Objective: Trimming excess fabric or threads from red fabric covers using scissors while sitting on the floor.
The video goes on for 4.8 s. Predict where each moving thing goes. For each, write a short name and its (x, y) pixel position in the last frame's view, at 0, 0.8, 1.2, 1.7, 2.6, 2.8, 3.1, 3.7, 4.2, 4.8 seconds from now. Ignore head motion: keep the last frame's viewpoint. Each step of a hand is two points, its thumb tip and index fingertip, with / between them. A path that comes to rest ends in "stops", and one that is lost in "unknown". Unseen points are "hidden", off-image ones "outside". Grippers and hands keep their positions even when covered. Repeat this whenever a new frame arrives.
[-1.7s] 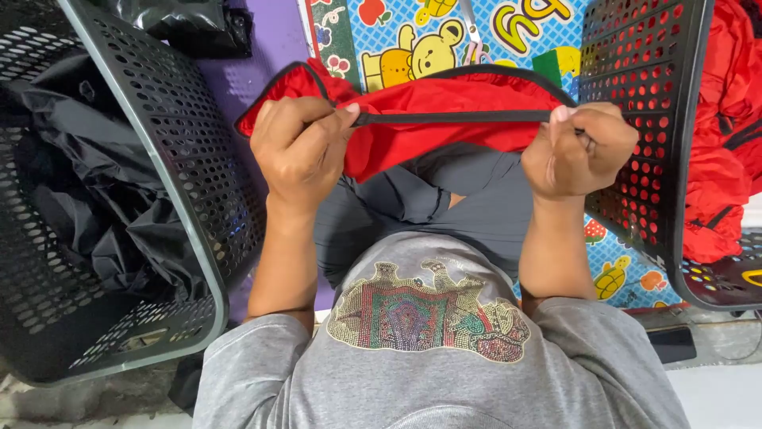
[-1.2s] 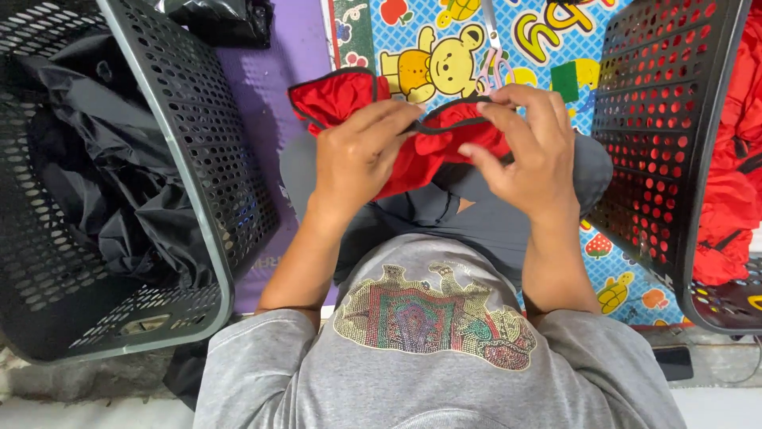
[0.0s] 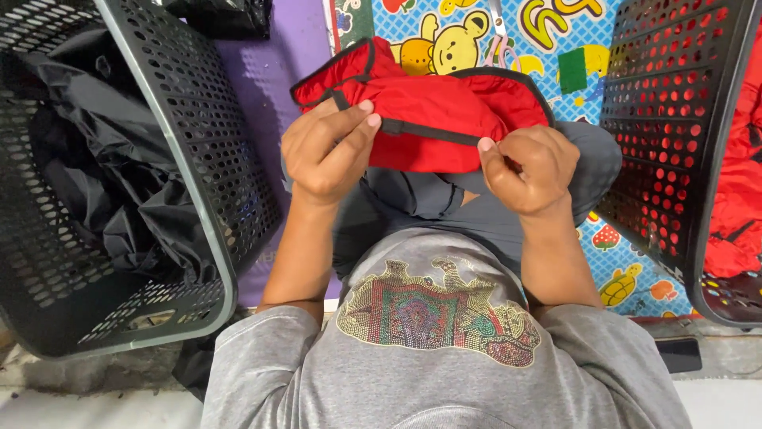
red fabric cover with black trim: (423, 113) (426, 145) (425, 127) (411, 112) (412, 135) (412, 135) (413, 148) (410, 143) (417, 144) (419, 141)
left hand: (376, 102)/(378, 125) (407, 119)/(417, 119) (424, 134)/(425, 128) (428, 134)/(428, 125) (427, 133)/(427, 126) (423, 129)/(424, 121) (427, 139)/(419, 133) (416, 133)/(408, 127) (414, 124)/(404, 123) (400, 114)/(395, 108)
right hand: (503, 130)/(497, 158) (461, 122)/(466, 123) (440, 138)/(445, 127) (440, 120)/(444, 115) (439, 113)/(442, 114) (440, 98)/(443, 102) (428, 122)/(423, 108) (444, 111)/(445, 87) (457, 96)/(456, 93) (498, 78)/(534, 54)

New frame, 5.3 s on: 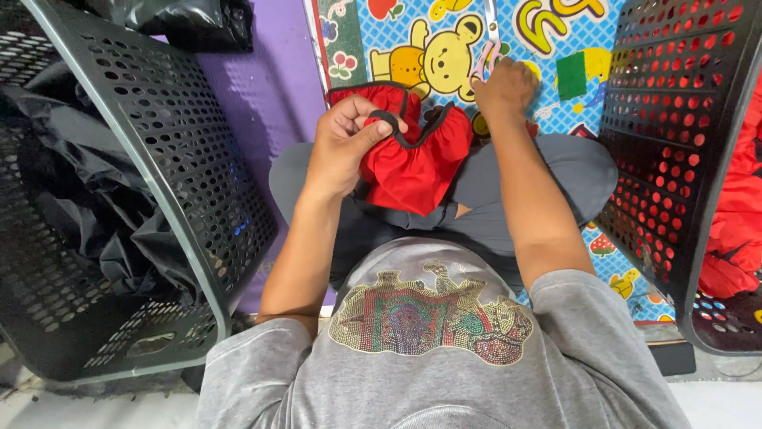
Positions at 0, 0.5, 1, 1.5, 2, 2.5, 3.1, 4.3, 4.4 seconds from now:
red fabric cover with black trim: (411, 155) (401, 158) (395, 158) (391, 165) (393, 167) (399, 165) (404, 162) (398, 162) (398, 162)
pink-handled scissors: (493, 33) (458, 81) (438, 202) (428, 191) (432, 195) (456, 191) (440, 220) (384, 298) (384, 299)
right hand: (476, 79)/(507, 67) (465, 124)/(472, 94) (451, 246)/(460, 204) (450, 227)/(460, 199) (458, 208)/(465, 188) (452, 219)/(474, 187) (460, 209)/(469, 181) (463, 197)/(483, 170) (468, 193)/(484, 170)

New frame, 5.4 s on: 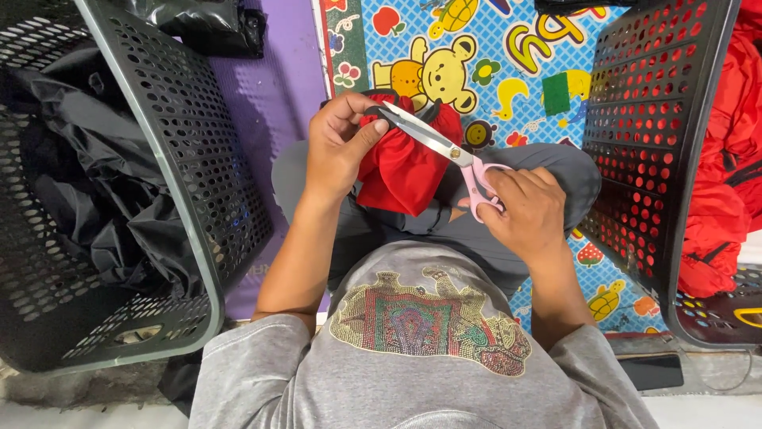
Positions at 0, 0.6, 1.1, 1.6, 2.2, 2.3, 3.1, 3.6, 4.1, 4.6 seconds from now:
red fabric cover with black trim: (405, 157) (402, 157) (398, 159) (396, 159) (395, 157) (397, 157) (423, 139) (426, 139) (426, 140) (424, 133)
pink-handled scissors: (456, 154) (462, 151) (456, 155) (458, 153) (463, 153) (471, 151) (457, 161) (461, 157) (461, 162) (515, 137)
right hand: (474, 193)/(484, 175) (482, 193)/(486, 178) (470, 194)/(486, 171) (477, 187)/(489, 172) (482, 190)/(491, 174) (484, 187)/(495, 174) (467, 207)/(479, 184) (476, 198)/(484, 184) (473, 202)/(485, 183) (479, 190)/(506, 174)

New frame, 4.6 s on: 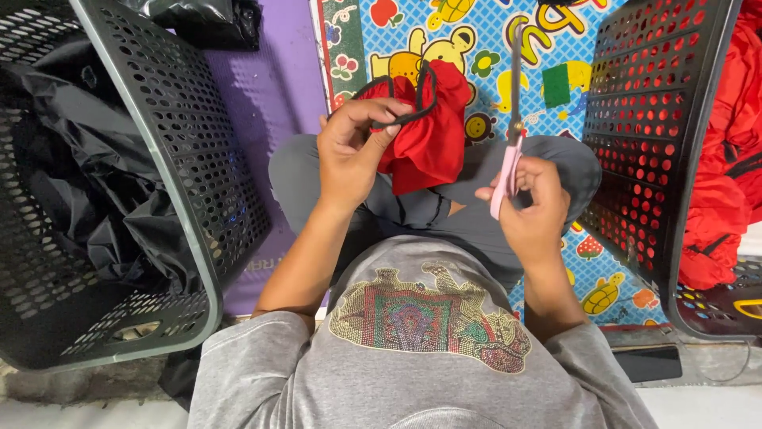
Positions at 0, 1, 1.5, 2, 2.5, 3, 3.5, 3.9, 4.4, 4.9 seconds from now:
red fabric cover with black trim: (423, 129) (405, 136) (395, 165) (393, 184) stops
pink-handled scissors: (516, 131) (452, 161) (473, 158) (446, 171) (445, 174) (453, 177) (437, 179) (453, 178) (434, 180) (435, 180)
left hand: (402, 125)/(393, 121) (366, 117)/(361, 121) (365, 120)/(343, 111) (371, 135)/(367, 123) (372, 138)/(373, 127) (373, 141)/(374, 128) (376, 144)/(381, 126) (369, 140)/(373, 125) (371, 140)/(373, 126) (376, 142)/(380, 122)
right hand: (478, 186)/(506, 169) (461, 213)/(474, 188) (476, 218)/(492, 181) (471, 219)/(473, 190) (469, 213)/(474, 192) (458, 229)/(478, 192) (461, 216)/(459, 199) (453, 219)/(464, 197) (459, 219)/(456, 200) (452, 220)/(452, 198)

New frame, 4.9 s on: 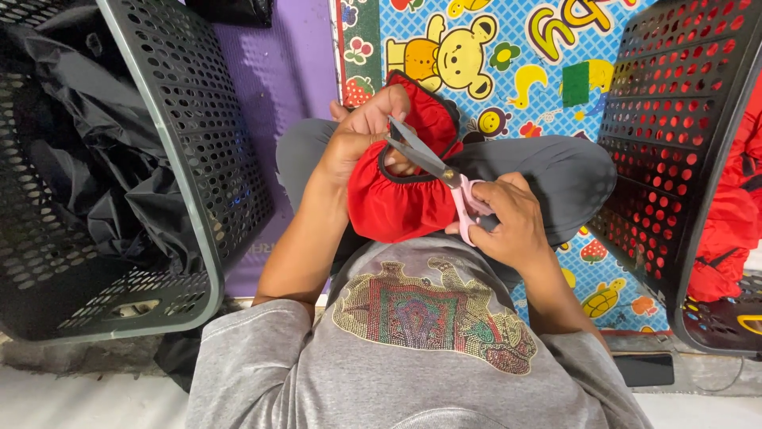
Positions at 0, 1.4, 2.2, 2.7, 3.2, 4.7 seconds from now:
red fabric cover with black trim: (405, 181) (403, 184) (420, 159) (426, 119) (437, 139) (452, 117)
pink-handled scissors: (450, 175) (464, 172) (517, 144) (492, 155) (489, 148) (469, 105)
left hand: (395, 132)/(399, 112) (384, 132)/(388, 111) (399, 116)/(401, 95) (389, 98)/(390, 96) (382, 99)/(377, 102) (401, 108)/(398, 110)
right hand: (464, 216)/(466, 194) (465, 215)/(483, 192) (482, 203)/(518, 174) (471, 204)/(504, 182) (470, 211)/(492, 180) (438, 168)/(451, 131)

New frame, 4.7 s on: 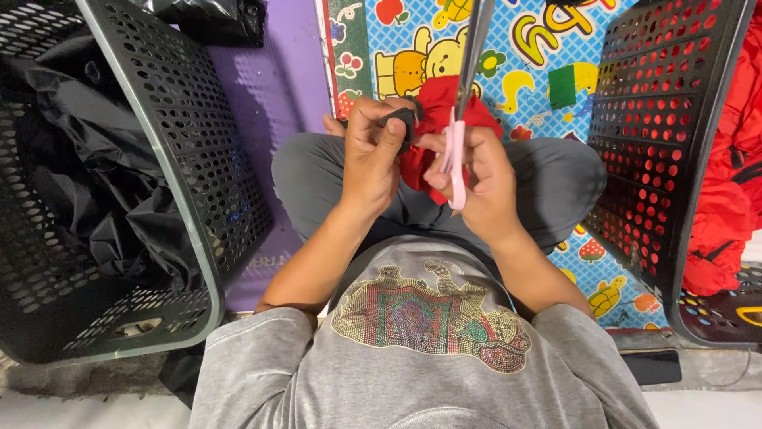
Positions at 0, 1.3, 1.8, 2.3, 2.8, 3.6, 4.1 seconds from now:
red fabric cover with black trim: (443, 125) (439, 168) (440, 168) (436, 150) (427, 105) (442, 123) (436, 157)
pink-handled scissors: (460, 113) (466, 166) (476, 164) (492, 160) (463, 170) (457, 173) (468, 168)
left hand: (393, 118)/(391, 119) (379, 108)/(387, 110) (380, 109)/(389, 110) (395, 119)/(394, 116) (389, 118)/(387, 120) (382, 121)/(377, 120) (379, 117)/(379, 114)
right hand: (432, 175)/(443, 138) (481, 202)/(486, 181) (488, 199)/(493, 185) (483, 206)/(505, 186) (478, 215)/(483, 193) (470, 219)/(481, 197) (468, 218)/(487, 194)

